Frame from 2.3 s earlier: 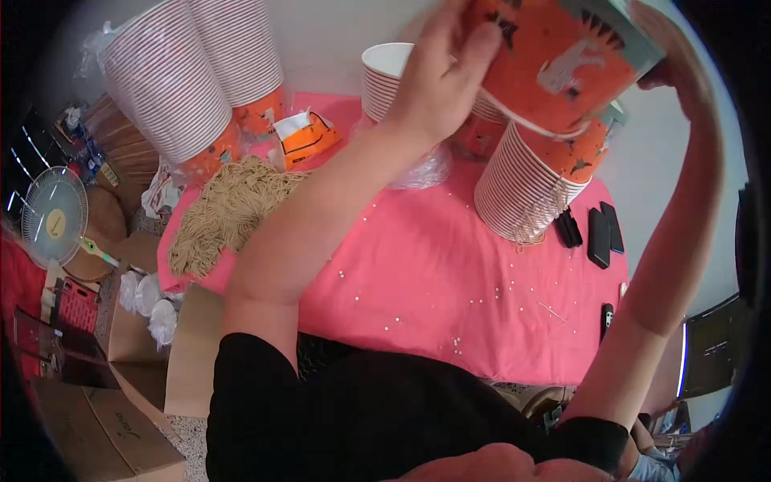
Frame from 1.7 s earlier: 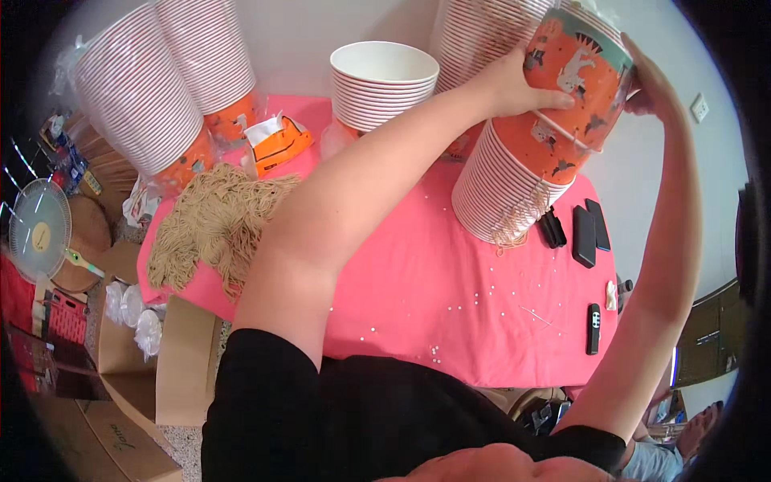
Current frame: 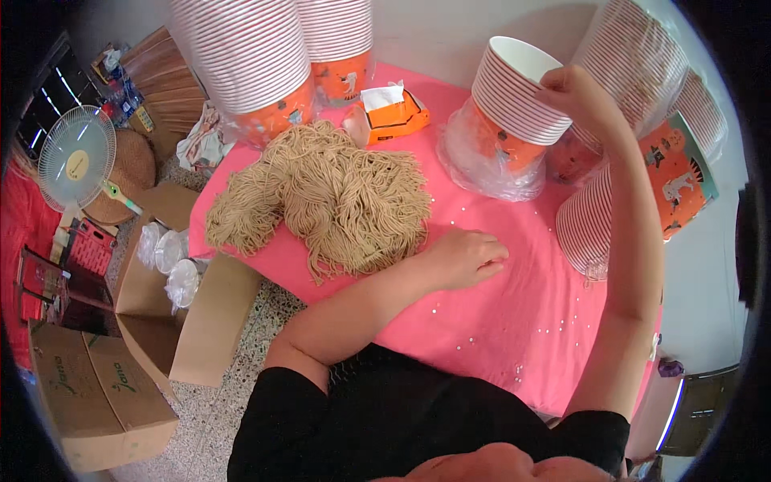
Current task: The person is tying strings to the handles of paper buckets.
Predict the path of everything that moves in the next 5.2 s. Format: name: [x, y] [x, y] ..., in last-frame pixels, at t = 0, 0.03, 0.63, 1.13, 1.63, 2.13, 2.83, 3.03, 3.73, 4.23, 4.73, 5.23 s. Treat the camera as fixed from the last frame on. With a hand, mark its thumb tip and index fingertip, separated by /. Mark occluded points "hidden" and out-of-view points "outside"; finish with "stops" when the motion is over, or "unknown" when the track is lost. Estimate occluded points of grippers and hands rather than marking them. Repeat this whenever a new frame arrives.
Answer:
orange Halloween paper bucket: [523, 70] [523, 70] [551, 47] [553, 234] [547, 241] [539, 242] [548, 248] [542, 245] [532, 233] [534, 233] [547, 228] [543, 227]
left hand: [499, 267]/[499, 258] [499, 268]/[499, 259] [493, 253]/[495, 245] [491, 227]/[454, 129] [504, 266]/[480, 157] [499, 242]/[468, 154] unknown
right hand: [538, 92]/[548, 95] [538, 92]/[550, 96] [575, 33]/[573, 28] [580, 238]/[581, 228] [549, 251]/[537, 231] [563, 245]/[555, 233] [555, 264]/[550, 255] [550, 266]/[552, 259] [553, 263]/[552, 253] [557, 259]/[552, 253] [541, 260]/[543, 253] [535, 261]/[539, 249]

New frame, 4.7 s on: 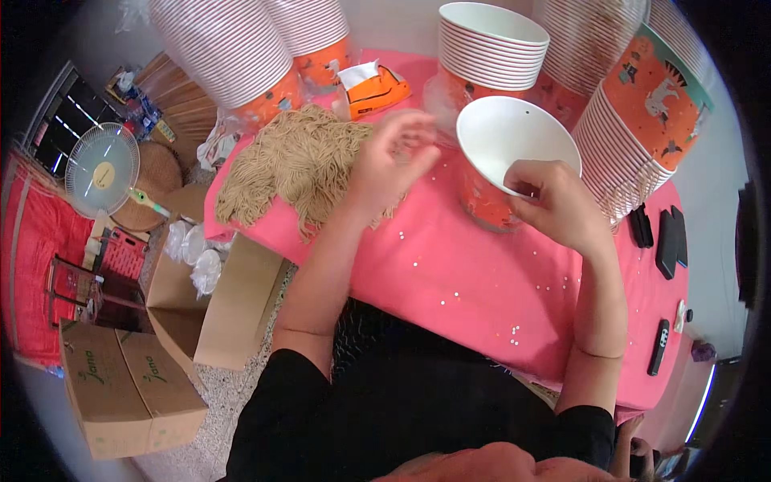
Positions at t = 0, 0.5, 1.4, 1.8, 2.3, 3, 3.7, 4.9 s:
orange Halloween paper bucket: [512, 160] [509, 163] [512, 166] [512, 167] [514, 167] [532, 172] [550, 188] [550, 188]
piece of tan string: hidden hidden [472, 210] [479, 200] [479, 198] [492, 205] [512, 162] [491, 199]
left hand: [433, 154]/[427, 123] [399, 195]/[398, 191] [465, 217]/[465, 210] [471, 208]/[470, 201] [475, 204]/[469, 199] [486, 212]/[480, 210] [382, 176]/[379, 169] [458, 182]/[458, 176]
right hand: [517, 200]/[519, 192] [513, 202]/[515, 189] [523, 206]/[517, 198] [515, 207]/[510, 198] [514, 209]/[507, 197] [503, 201]/[499, 204] [660, 150]/[663, 147] [557, 207]/[556, 206]

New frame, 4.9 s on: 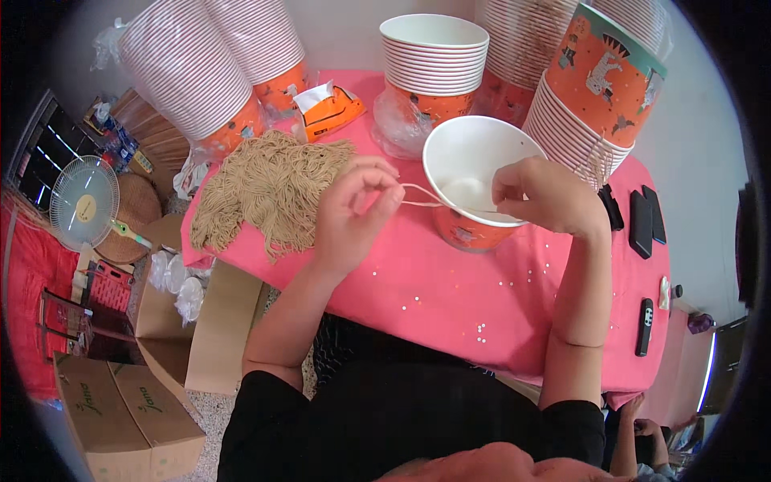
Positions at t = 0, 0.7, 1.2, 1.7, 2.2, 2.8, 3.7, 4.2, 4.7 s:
piece of tan string: [436, 202] [470, 192] [446, 166] [447, 163] [457, 186] [442, 195] [435, 189] [431, 185] [438, 183]
left hand: [398, 190]/[398, 185] [458, 192]/[461, 187] [426, 163]/[434, 167] [421, 162]/[431, 165] [432, 185]/[438, 180] [435, 203]/[440, 195] [424, 192]/[428, 190] [418, 185]/[426, 185] [424, 185]/[431, 174]
right hand: [507, 202]/[507, 202] [478, 186]/[469, 177] [475, 205]/[482, 181] [482, 176]/[484, 167] [494, 185]/[490, 177] [455, 191]/[461, 185] [444, 194]/[444, 191] [447, 193]/[444, 185] [453, 187]/[458, 178]

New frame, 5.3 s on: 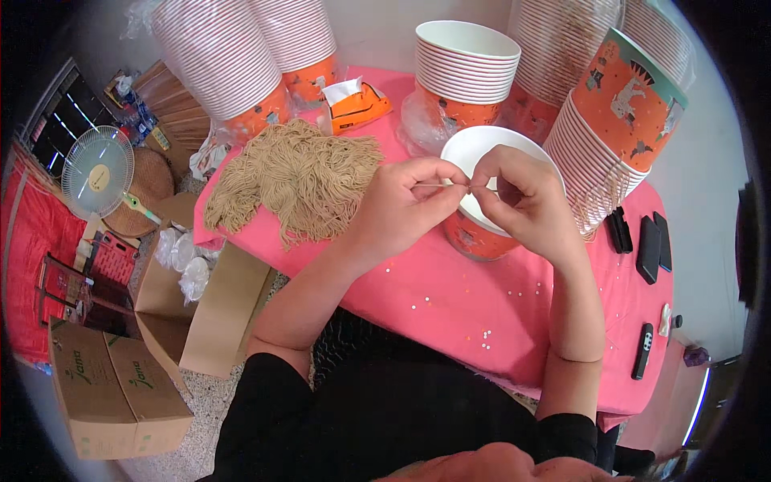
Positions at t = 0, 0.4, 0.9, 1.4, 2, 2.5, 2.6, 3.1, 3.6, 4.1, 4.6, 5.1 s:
orange Halloween paper bucket: [495, 190] [495, 190] [495, 190] [495, 190] [495, 190] [495, 190] [495, 190] [495, 190] [495, 190] [490, 189] [451, 205] [451, 205]
piece of tan string: [465, 186] [467, 184] [470, 188] [469, 182] [462, 178] [483, 185] [481, 184] [501, 173] [527, 182] [525, 166] [520, 179] [516, 202]
left hand: [458, 191]/[461, 185] [454, 186]/[454, 181] [458, 191]/[464, 184] [454, 181]/[450, 173] [447, 179]/[445, 177] [474, 192]/[474, 179] [467, 191]/[466, 184] [450, 201]/[448, 194] [432, 199]/[437, 189] [463, 233]/[463, 211] [470, 222]/[485, 190] [509, 232]/[509, 229]
right hand: [481, 193]/[485, 186] [484, 192]/[487, 183] [485, 195]/[490, 186] [486, 197]/[491, 187] [492, 189]/[493, 174] [499, 186]/[505, 177] [498, 185]/[503, 175] [580, 153]/[584, 148] [620, 143]/[627, 139] [605, 154]/[586, 133] [540, 162]/[513, 121] [555, 168]/[532, 113]

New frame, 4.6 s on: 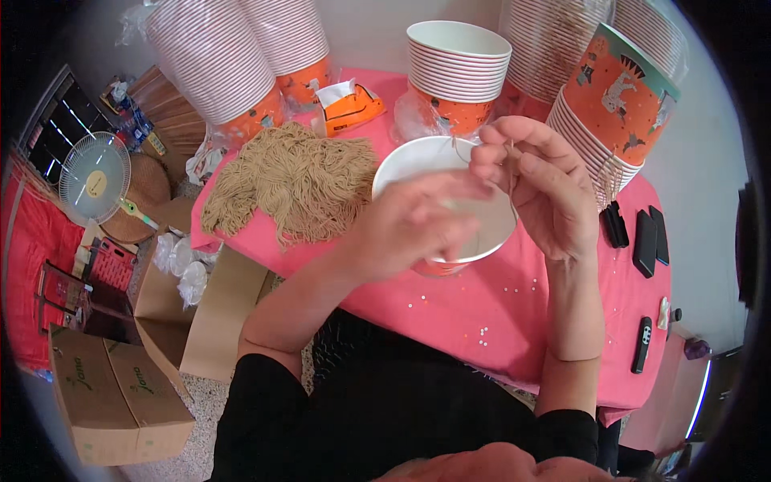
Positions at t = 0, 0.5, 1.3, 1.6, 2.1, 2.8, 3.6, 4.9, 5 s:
orange Halloween paper bucket: [443, 205] [443, 205] [443, 205] [443, 205] [442, 202] [466, 175] [476, 176] [461, 178] [461, 177]
piece of tan string: [511, 175] [507, 198] [502, 188] [446, 209] [458, 208] [469, 244] [466, 250] [455, 205] [447, 207]
left hand: [462, 219]/[478, 188] [501, 228]/[501, 226] [407, 212]/[403, 207] [435, 217]/[428, 208] [410, 253]/[414, 231] [400, 249]/[418, 236] [404, 255]/[423, 241] [436, 216]/[427, 200] [439, 217]/[431, 202]
right hand: [530, 158]/[503, 118] [545, 163]/[521, 109] [530, 169]/[530, 163] [452, 220]/[444, 194] [459, 214]/[457, 209] [468, 241]/[464, 242] [463, 253]/[461, 248] [467, 212]/[463, 210] [464, 216]/[465, 214]

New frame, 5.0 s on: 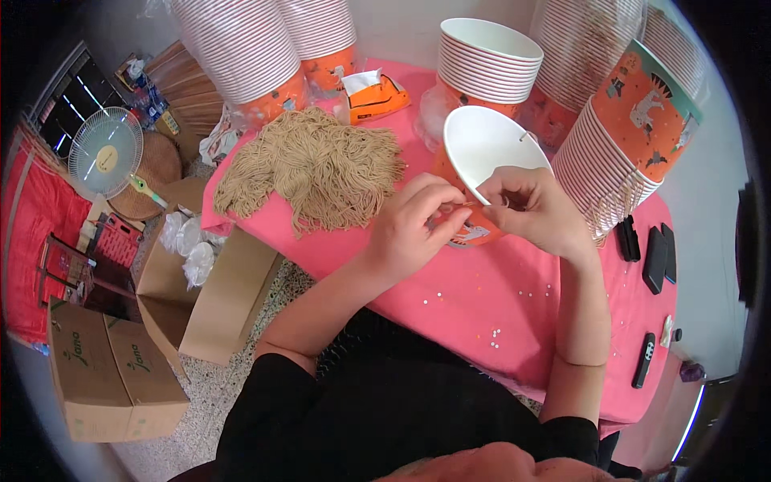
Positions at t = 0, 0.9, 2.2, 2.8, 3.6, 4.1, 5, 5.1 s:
piece of tan string: [473, 205] [452, 199] [473, 195] [480, 191] [479, 178] [469, 187] [459, 197] [459, 196]
left hand: [464, 215]/[458, 198] [381, 153]/[384, 155] [449, 165]/[449, 163] [467, 175]/[471, 180] [451, 182]/[454, 179] [460, 196]/[461, 196] [449, 200]/[451, 192] [450, 200]/[449, 193]
right hand: [489, 215]/[490, 214] [506, 197]/[499, 183] [501, 167]/[496, 167] [505, 160]/[509, 150] [517, 174]/[520, 170] [480, 189]/[487, 187] [466, 196]/[472, 209] [467, 195]/[471, 204]

